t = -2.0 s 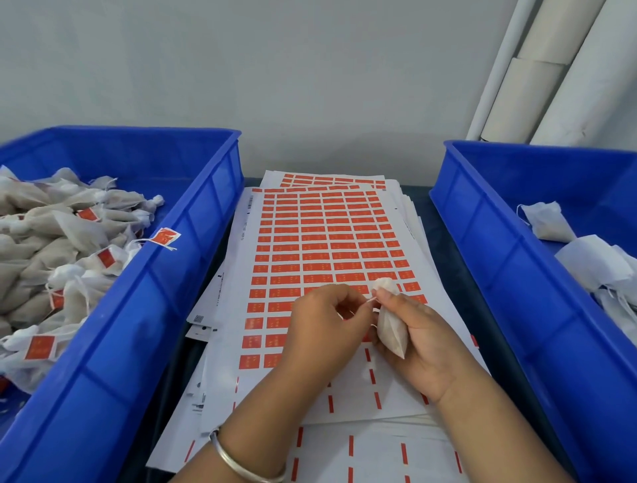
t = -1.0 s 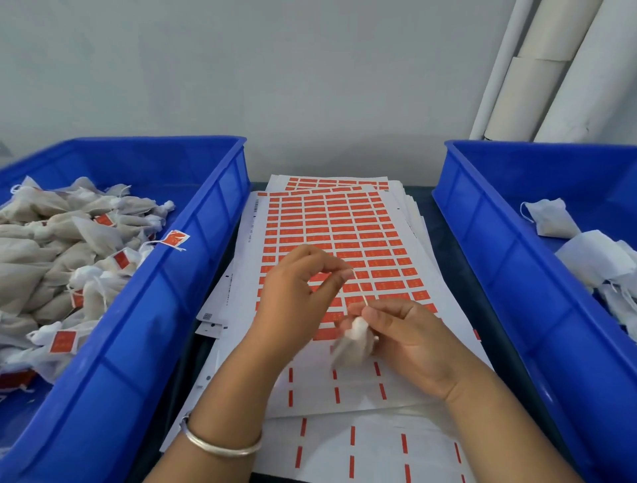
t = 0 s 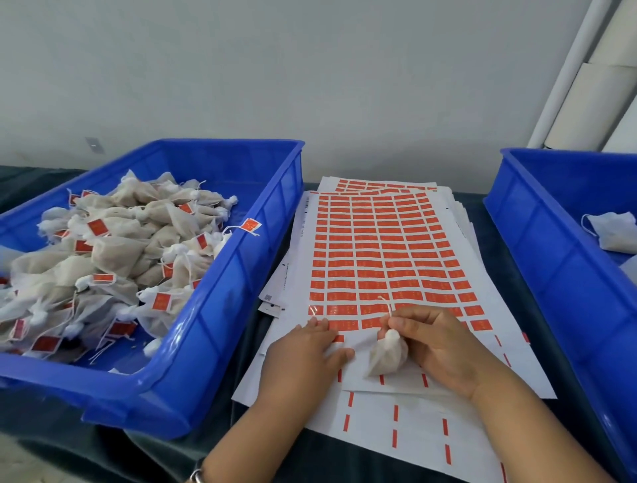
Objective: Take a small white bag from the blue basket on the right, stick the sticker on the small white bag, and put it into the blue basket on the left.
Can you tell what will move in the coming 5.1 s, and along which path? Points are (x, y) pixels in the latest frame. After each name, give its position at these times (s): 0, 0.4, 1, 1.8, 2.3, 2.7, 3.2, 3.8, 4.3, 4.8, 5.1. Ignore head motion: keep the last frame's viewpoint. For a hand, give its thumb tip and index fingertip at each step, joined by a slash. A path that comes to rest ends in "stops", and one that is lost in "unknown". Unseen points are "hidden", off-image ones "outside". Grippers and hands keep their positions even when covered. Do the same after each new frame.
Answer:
small white drawstring bag: (386, 355) (386, 355) (387, 356) (397, 355) (403, 354) (403, 351) (404, 354) (402, 354) (401, 353) (408, 358) (404, 355)
red and white sticker: hidden hidden (328, 327) (293, 315) (408, 285) (418, 288) (427, 296) (431, 299) (427, 299) (437, 306) (427, 298)
left hand: (352, 340)/(337, 311) (349, 336)/(344, 319) (344, 331)/(335, 338) (280, 298)/(292, 302) (387, 272)/(401, 273) (397, 278)/(409, 279) (408, 289)/(421, 289) (411, 290)/(429, 292) (404, 282)/(416, 289) (431, 300)/(442, 306) (419, 288)/(423, 293)
right hand: (390, 319)/(373, 308) (387, 319)/(372, 307) (388, 320)/(373, 311) (422, 300)/(400, 287) (429, 292)/(416, 292) (438, 284)/(434, 272) (440, 280)/(431, 271) (435, 277)/(432, 280) (433, 281)/(427, 275) (441, 284)/(426, 276) (448, 278)/(425, 263)

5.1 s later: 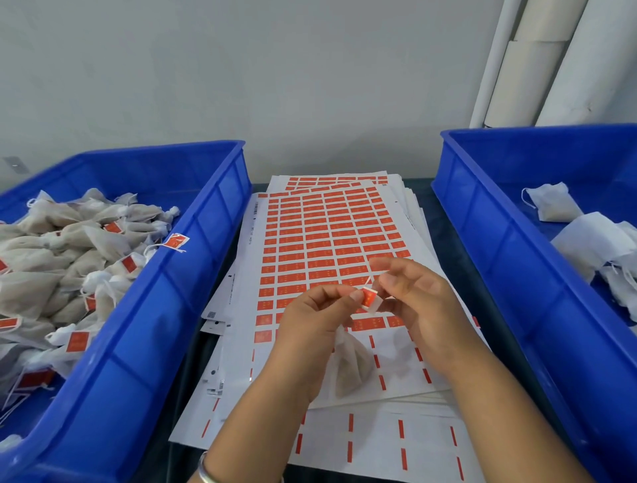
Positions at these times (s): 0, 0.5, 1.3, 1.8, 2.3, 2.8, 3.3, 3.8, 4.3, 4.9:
small white drawstring bag: (350, 362) (348, 361) (153, 231) hidden hidden hidden hidden hidden hidden hidden
red and white sticker: (369, 298) (361, 296) (120, 132) hidden hidden hidden hidden hidden hidden hidden
small white drawstring bag: (589, 245) (589, 245) (589, 245) (589, 245) (589, 245) (589, 245) (595, 249) (497, 166) (335, 312) (338, 348)
left hand: (361, 287)/(367, 292) (363, 290)/(362, 291) (112, 134)/(94, 133) (70, 213)/(88, 209) (370, 315)/(369, 306) (389, 325)/(381, 307) (387, 326)/(379, 306) (395, 325)/(377, 289) (367, 300)/(346, 274) (357, 305)/(359, 316)
right hand: (385, 275)/(365, 260) (359, 292)/(371, 254) (367, 284)/(361, 276) (345, 314)/(343, 305) (401, 274)/(377, 266) outside/(636, 244) outside (524, 115)/(506, 115) (347, 286)/(331, 278) (369, 294)/(365, 289)

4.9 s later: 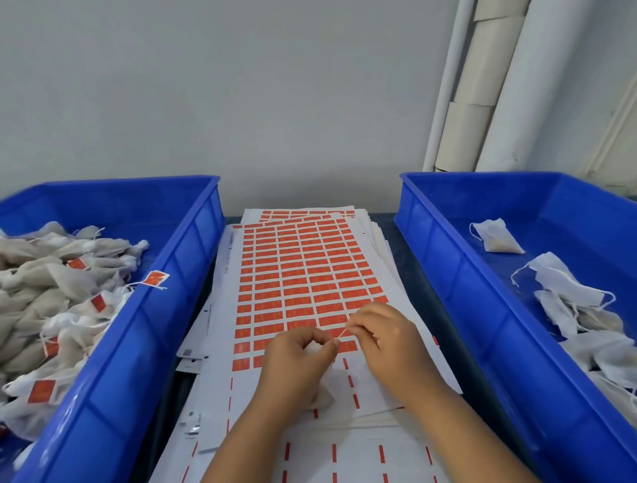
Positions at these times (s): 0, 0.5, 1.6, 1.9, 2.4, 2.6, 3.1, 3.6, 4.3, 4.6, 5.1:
small white drawstring bag: (320, 378) (332, 377) (391, 333) (388, 332) (351, 372) (349, 368) (352, 355) (354, 349) (356, 359) (357, 366) (364, 359)
left hand: (335, 335)/(338, 346) (336, 328)/(339, 326) (314, 318)/(318, 322) (358, 342)/(365, 345) (343, 330)/(351, 327) (339, 328)/(344, 326) (333, 329)/(341, 335) (332, 339)/(345, 344) (340, 325)/(339, 328) (340, 327)/(340, 329) (361, 338)/(357, 329)
right hand: (346, 323)/(341, 319) (376, 305)/(374, 297) (386, 304)/(364, 302) (371, 307)/(358, 306) (327, 361)/(321, 351) (324, 363)/(329, 366) (330, 360)/(346, 352) (333, 341)/(334, 337) (341, 328)/(332, 331) (338, 331)/(329, 322) (352, 329)/(336, 318)

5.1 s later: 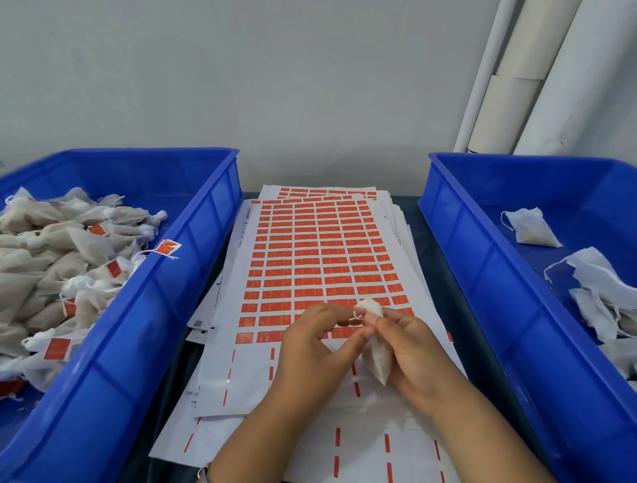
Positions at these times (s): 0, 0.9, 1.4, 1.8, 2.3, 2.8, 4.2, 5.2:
small white drawstring bag: (376, 346) (352, 383) (467, 364) (457, 359) (441, 364) (433, 367) stops
left hand: (374, 324)/(370, 314) (355, 296)/(352, 301) (432, 332)/(398, 289) (417, 344)/(393, 306) (408, 333)/(402, 332) (406, 329)/(398, 329) (412, 335)/(407, 330) (409, 339)/(408, 336)
right hand: (365, 313)/(348, 300) (363, 322)/(340, 327) (492, 297)/(480, 308) (473, 290)/(475, 304) (438, 296)/(432, 304) (421, 304)/(415, 310) (426, 300)/(415, 308) (428, 303)/(419, 310)

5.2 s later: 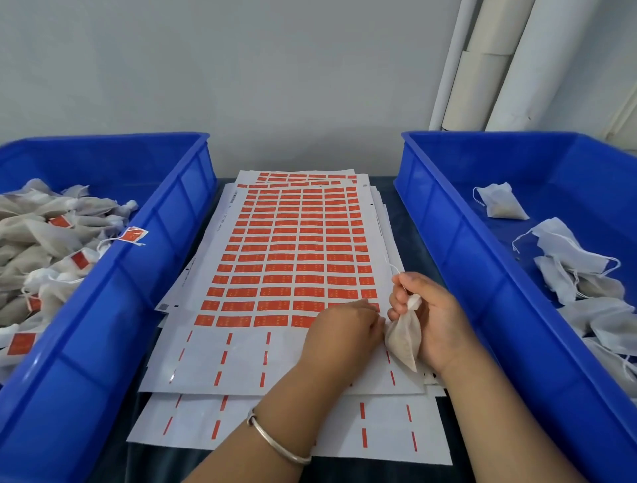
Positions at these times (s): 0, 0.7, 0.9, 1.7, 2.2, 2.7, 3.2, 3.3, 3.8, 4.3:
small white drawstring bag: (405, 337) (400, 335) (399, 336) (394, 343) (391, 346) (389, 346) (386, 349) (385, 350) (381, 349) (381, 347)
red and white sticker: hidden (344, 299) (335, 281) (391, 272) (396, 279) (406, 285) (408, 293) (408, 294) (385, 286) (378, 282)
left hand: (384, 313)/(383, 310) (343, 283)/(346, 291) (320, 268)/(331, 273) (375, 268)/(400, 273) (376, 273)/(402, 278) (389, 273)/(408, 281) (413, 292)/(418, 278) (415, 293)/(419, 280) (395, 292)/(391, 276) (375, 273)/(378, 275)
right hand: (399, 276)/(390, 283) (395, 272)/(384, 283) (396, 273)/(385, 271) (399, 271)/(393, 263) (400, 263)/(401, 257) (413, 263)/(402, 255) (410, 268)/(398, 267) (410, 268)/(400, 269) (382, 280)/(385, 253) (381, 282)/(389, 246)

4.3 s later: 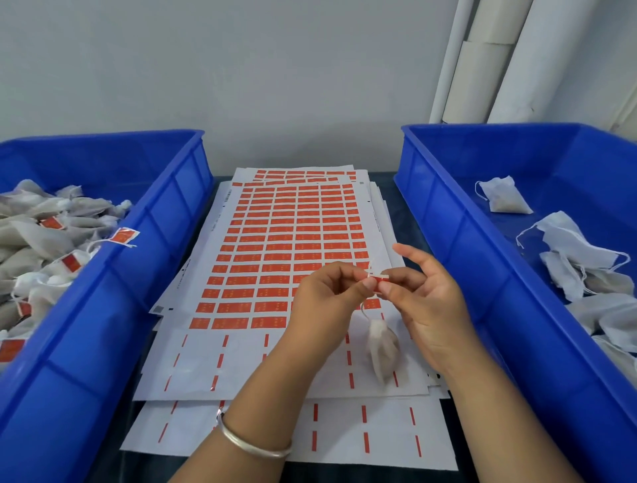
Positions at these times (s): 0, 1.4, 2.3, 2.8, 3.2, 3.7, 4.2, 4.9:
small white drawstring bag: (600, 312) (600, 312) (600, 312) (620, 296) (604, 297) (604, 283) (605, 268) (365, 249)
left hand: (375, 273)/(378, 274) (113, 163)/(120, 177) (410, 345)/(394, 302) (412, 346)/(396, 306) (411, 347)/(396, 309) (410, 347)/(394, 311) (409, 344)/(395, 309) (355, 225)/(344, 192)
right hand: (381, 282)/(390, 245) (330, 321)/(327, 312) (581, 289)/(597, 279) (626, 272)/(611, 264) outside/(576, 275) (592, 316)/(594, 334) (596, 224)/(581, 229) (375, 195)/(362, 201)

